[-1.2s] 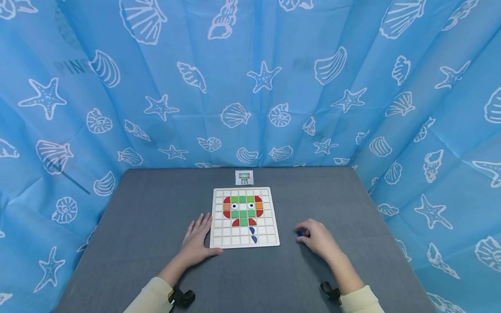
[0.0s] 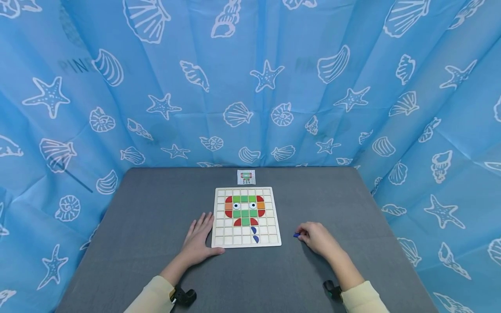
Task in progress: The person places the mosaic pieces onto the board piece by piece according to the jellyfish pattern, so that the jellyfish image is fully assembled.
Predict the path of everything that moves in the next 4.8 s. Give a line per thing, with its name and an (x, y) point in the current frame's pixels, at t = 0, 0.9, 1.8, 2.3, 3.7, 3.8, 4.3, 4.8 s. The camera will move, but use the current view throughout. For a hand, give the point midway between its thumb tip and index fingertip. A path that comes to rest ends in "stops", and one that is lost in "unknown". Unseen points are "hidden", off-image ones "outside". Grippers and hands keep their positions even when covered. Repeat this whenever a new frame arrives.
blue half-circle mosaic piece: (297, 235) (295, 234) (249, 227) (246, 228) stops
right hand: (303, 236) (296, 237) (250, 230) (247, 233) (322, 237) (324, 240) stops

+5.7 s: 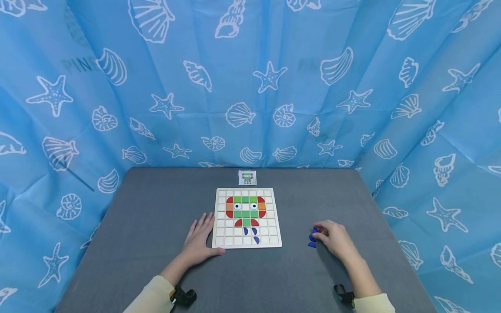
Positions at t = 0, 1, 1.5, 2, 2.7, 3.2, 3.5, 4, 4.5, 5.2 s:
blue half-circle mosaic piece: (315, 230) (260, 227) (249, 235) (248, 238) stops
blue half-circle mosaic piece: (312, 245) (312, 245) (312, 245) (312, 245) hidden hidden hidden (311, 245) (302, 238) (273, 228)
right hand: (319, 230) (261, 229) (250, 241) (250, 239) (295, 229) (312, 240) (315, 245) (314, 249) (304, 240) (274, 231)

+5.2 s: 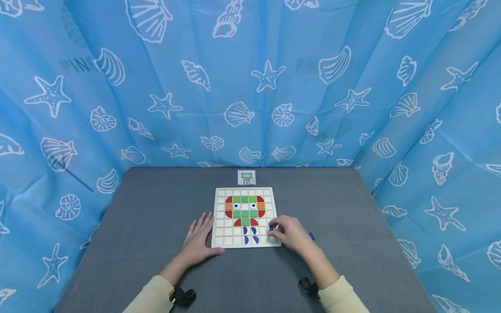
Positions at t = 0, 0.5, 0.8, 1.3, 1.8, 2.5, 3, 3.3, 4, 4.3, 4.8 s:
blue half-circle mosaic piece: (272, 228) (254, 228) (242, 227) (239, 227) (236, 230) stops
right hand: (273, 230) (255, 229) (243, 230) (240, 231) (256, 224) (305, 227) (316, 235) (315, 235) (315, 235) (315, 237) (310, 233)

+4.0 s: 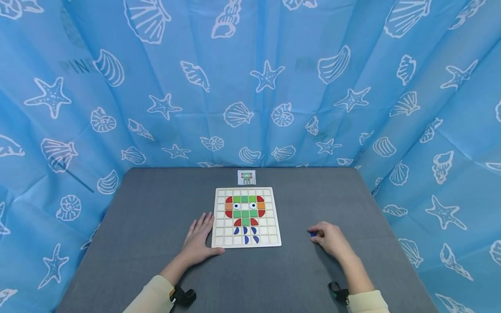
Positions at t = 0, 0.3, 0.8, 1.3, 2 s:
blue half-circle mosaic piece: (313, 233) (312, 235) (307, 231) (286, 224) (248, 232)
right hand: (315, 235) (315, 237) (310, 233) (289, 225) (249, 234)

